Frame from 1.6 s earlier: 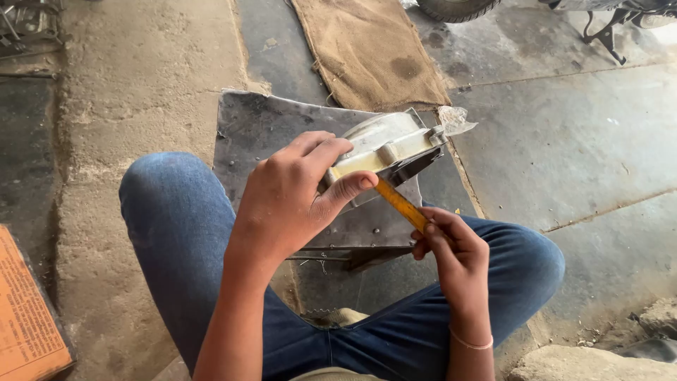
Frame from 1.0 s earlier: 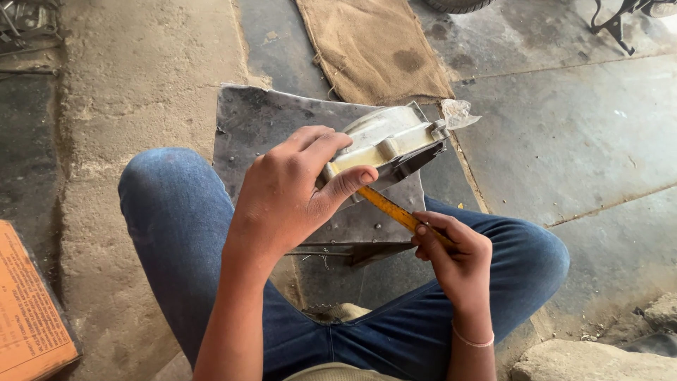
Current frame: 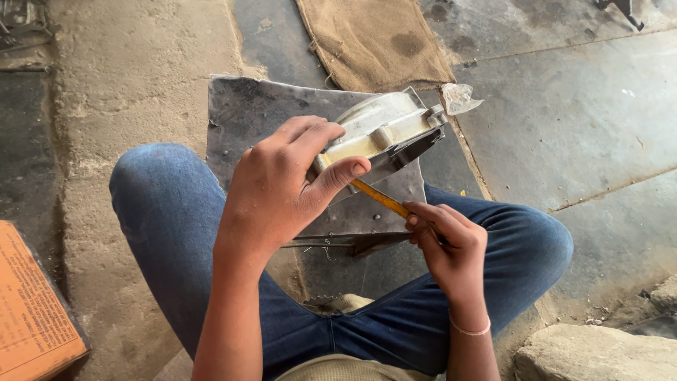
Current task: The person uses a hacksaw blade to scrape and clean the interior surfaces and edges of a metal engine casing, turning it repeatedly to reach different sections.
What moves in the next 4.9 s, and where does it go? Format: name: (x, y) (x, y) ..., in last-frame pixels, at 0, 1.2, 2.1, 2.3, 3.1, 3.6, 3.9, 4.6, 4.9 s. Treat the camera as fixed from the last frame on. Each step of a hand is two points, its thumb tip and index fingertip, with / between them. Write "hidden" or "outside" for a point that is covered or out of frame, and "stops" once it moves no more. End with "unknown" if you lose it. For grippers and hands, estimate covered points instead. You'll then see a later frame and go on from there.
silver metal engine casing: (376, 138) (369, 145) (337, 147) (336, 147) (322, 140) (332, 134) (342, 140) (330, 141) (328, 144)
yellow hacksaw blade: (383, 201) (386, 176) (371, 211) (359, 225) (362, 203) (356, 199) (358, 199) (353, 184) (352, 185)
left hand: (366, 170)/(339, 135) (356, 166)/(327, 135) (278, 168)/(273, 128) (275, 167)/(270, 129) (270, 161)/(263, 122) (283, 121)/(287, 97) (296, 128)/(307, 99) (273, 140)/(276, 102) (267, 148)/(272, 114)
right hand: (412, 218)/(407, 204) (403, 202)/(405, 186) (395, 242)/(388, 215) (376, 251)/(372, 224) (384, 234)/(383, 214) (379, 230)/(379, 210) (382, 229)/(382, 211) (379, 222)/(372, 199) (378, 223)/(371, 199)

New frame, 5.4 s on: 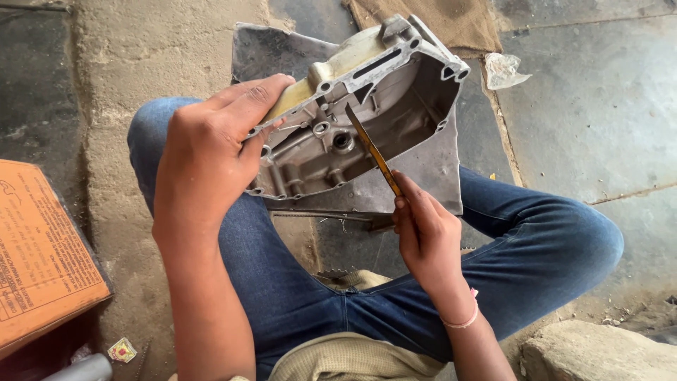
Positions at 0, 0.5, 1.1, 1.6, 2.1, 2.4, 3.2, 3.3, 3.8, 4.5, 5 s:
silver metal engine casing: (352, 111) (354, 109) (387, 113) (369, 110) (358, 114) (361, 113) (359, 112) (362, 113) (373, 117) (381, 117) (368, 114)
yellow hacksaw blade: (377, 156) (355, 149) (369, 171) (365, 167) (360, 161) (367, 160) (378, 155) (358, 158) (359, 169) (393, 157) (386, 162)
left hand: (278, 118)/(287, 72) (284, 113)/(289, 67) (349, 118)/(354, 76) (332, 117)/(335, 73) (285, 146)/(301, 89) (285, 143)/(300, 89) (284, 148)/(301, 93) (285, 147)/(300, 92) (332, 131)/(326, 92) (333, 122)/(337, 86) (315, 120)/(311, 84)
right hand: (400, 199)/(397, 170) (388, 214)/(375, 173) (393, 223)/(382, 184) (387, 221)/(377, 180) (390, 221)/(376, 176) (391, 214)/(380, 174) (408, 211)/(395, 188) (390, 228)/(376, 184) (385, 230)/(372, 185) (422, 200)/(412, 174) (417, 205)/(408, 177)

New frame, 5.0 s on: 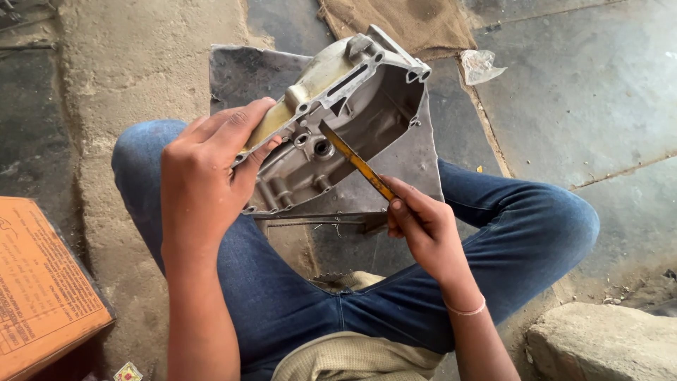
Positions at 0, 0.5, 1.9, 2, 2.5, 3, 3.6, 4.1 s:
silver metal engine casing: (328, 122) (333, 122) (338, 116) (338, 116) (327, 113) (330, 112) (338, 114) (344, 117)
yellow hacksaw blade: (360, 164) (351, 168) (366, 150) (368, 147) (358, 164) (374, 136) (360, 156) (381, 142)
left hand: (278, 133)/(268, 100) (279, 141)/(271, 108) (279, 141)/(271, 99) (281, 141)/(271, 98) (270, 130)/(257, 95) (274, 134)/(260, 96) (283, 141)/(270, 99) (277, 117)/(285, 86)
right hand: (394, 203)/(383, 176) (388, 207)/(377, 181) (404, 187)/(406, 163) (408, 184)/(410, 161) (393, 203)/(386, 183) (410, 195)/(399, 157) (399, 197)/(387, 166) (410, 179)/(404, 155)

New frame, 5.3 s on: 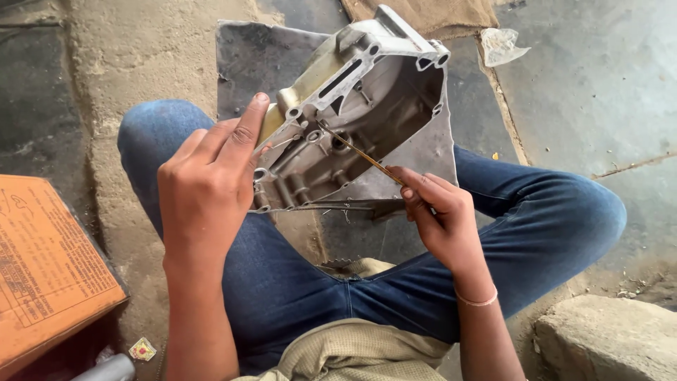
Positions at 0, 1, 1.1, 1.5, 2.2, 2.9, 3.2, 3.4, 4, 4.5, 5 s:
silver metal engine casing: (341, 110) (357, 109) (357, 110) (360, 111) (357, 110) (345, 107) (344, 108) (346, 108) (353, 108) (357, 110) (358, 112)
yellow hacksaw blade: (364, 156) (363, 152) (382, 153) (376, 157) (392, 138) (371, 161) (373, 157) (370, 159) (372, 144) stops
left hand: (254, 143)/(263, 95) (282, 118)/(289, 75) (282, 118)/(291, 74) (289, 120)/(293, 76) (285, 123)/(288, 79) (278, 121)/(268, 84) (277, 122)/(267, 85) (280, 121)/(270, 84) (292, 112)/(288, 67) (288, 114)/(296, 73) (289, 116)/(300, 75)
right hand: (406, 190)/(395, 167) (402, 200)/(391, 170) (416, 189)/(407, 161) (410, 191)/(402, 167) (419, 180)/(416, 159) (411, 194)/(405, 175) (414, 190)/(408, 173) (410, 193)/(403, 173) (415, 167)/(407, 151) stops

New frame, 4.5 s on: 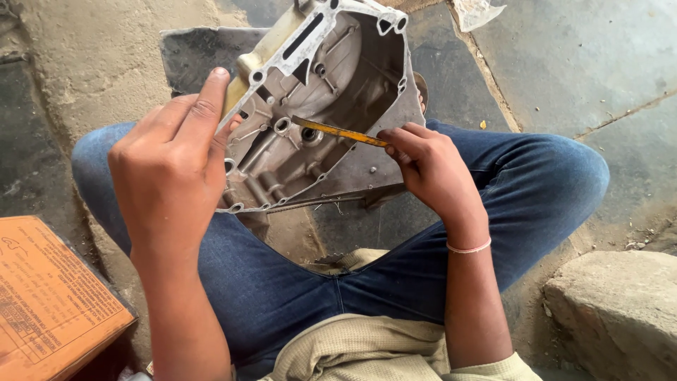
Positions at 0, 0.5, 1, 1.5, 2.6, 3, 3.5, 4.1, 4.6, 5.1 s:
silver metal engine casing: (303, 99) (305, 102) (309, 104) (299, 99) (305, 100) (313, 101) (325, 101) (318, 101) (310, 99) (298, 105)
yellow hacksaw blade: (343, 132) (341, 133) (342, 131) (336, 131) (340, 138) (335, 141) (338, 136) (355, 117) (354, 116) (348, 126)
left hand: (231, 115)/(224, 71) (233, 118)/(228, 72) (233, 120)/(233, 74) (232, 114)/(213, 68) (217, 107)/(221, 75) (216, 92)/(231, 64) (226, 87)/(242, 58) (229, 87)/(242, 60) (217, 99)/(231, 63) (201, 139)/(195, 105)
right hand: (396, 151)/(377, 134) (392, 151)/(379, 133) (395, 146)/(380, 132) (378, 151)/(382, 143) (378, 163)/(383, 153) (371, 165)/(378, 152) (373, 161)/(378, 152) (374, 151)/(385, 161) (379, 154)/(388, 155) (373, 161)/(381, 160)

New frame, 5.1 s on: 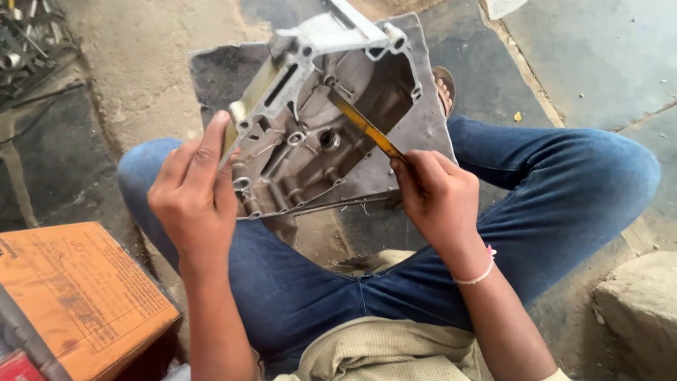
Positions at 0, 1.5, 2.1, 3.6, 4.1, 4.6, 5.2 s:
yellow hacksaw blade: (368, 128) (346, 157) (352, 159) (351, 154) (350, 156) (346, 151) (357, 144)
left hand: (227, 150)/(218, 119) (241, 149)/(231, 119) (239, 139)/(227, 112) (228, 143)/(212, 116) (229, 140)/(216, 114) (229, 142)/(217, 115) (235, 141)/(224, 112)
right hand: (395, 163)/(404, 161) (375, 185)/(387, 186) (386, 184)/(397, 184) (385, 179)/(398, 182) (385, 179)/(399, 182) (388, 178)/(386, 163) (391, 163)/(398, 160)

